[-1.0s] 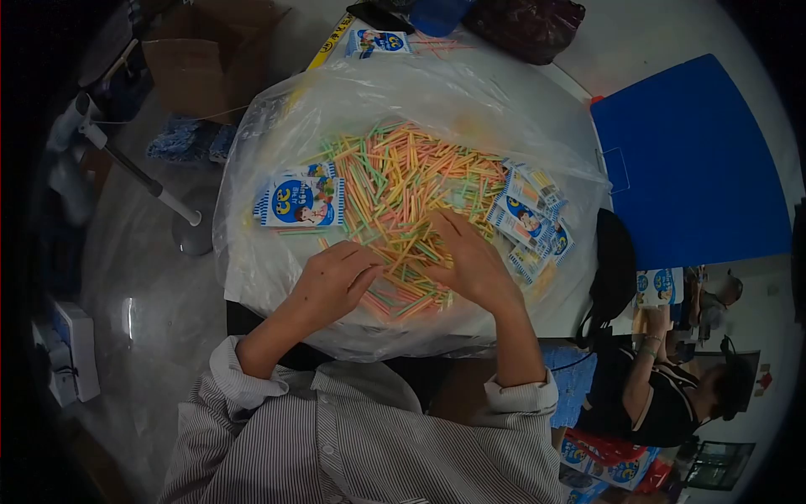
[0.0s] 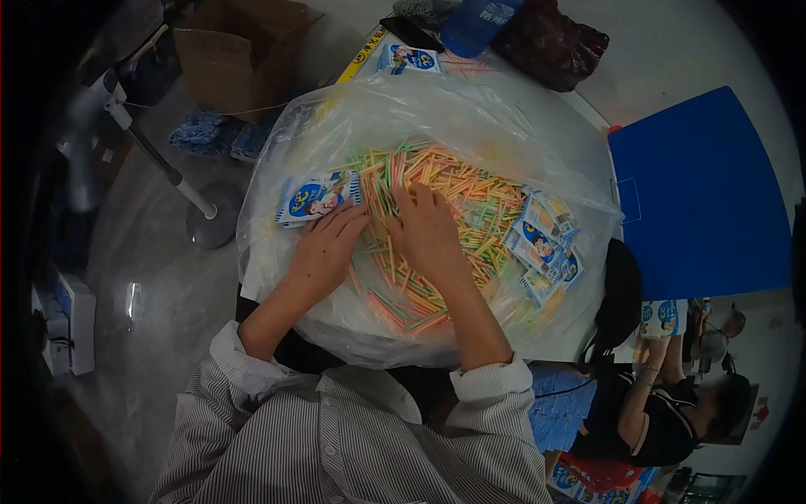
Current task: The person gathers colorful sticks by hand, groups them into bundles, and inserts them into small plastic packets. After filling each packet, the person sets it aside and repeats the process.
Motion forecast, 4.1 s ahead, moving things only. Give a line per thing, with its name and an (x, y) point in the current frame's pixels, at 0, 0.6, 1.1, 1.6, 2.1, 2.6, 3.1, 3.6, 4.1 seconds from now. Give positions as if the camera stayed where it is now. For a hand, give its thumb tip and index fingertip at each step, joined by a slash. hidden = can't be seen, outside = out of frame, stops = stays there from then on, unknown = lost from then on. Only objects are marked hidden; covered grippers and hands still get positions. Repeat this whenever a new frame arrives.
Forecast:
bundle of colorful sticks: hidden hidden hidden hidden hidden (422, 230) (419, 231) (397, 181) (385, 183)
blue and white plastic packet: (320, 198) (328, 202) (337, 208) stops
left hand: (347, 241)/(365, 218) (358, 249)/(376, 224) (381, 264)/(386, 253) (380, 244)/(388, 226) (425, 247)/(418, 200) (436, 237)/(431, 252) (437, 218)/(439, 230) (396, 143)/(406, 149) (394, 170)/(403, 169)
right hand: (394, 221)/(400, 186) (449, 291)/(456, 250) (434, 268)/(440, 225) (468, 211)/(470, 213) (425, 223)/(410, 227) (446, 189)/(442, 176) (459, 168)/(447, 155) (448, 209)/(433, 194) (426, 204)/(407, 184)

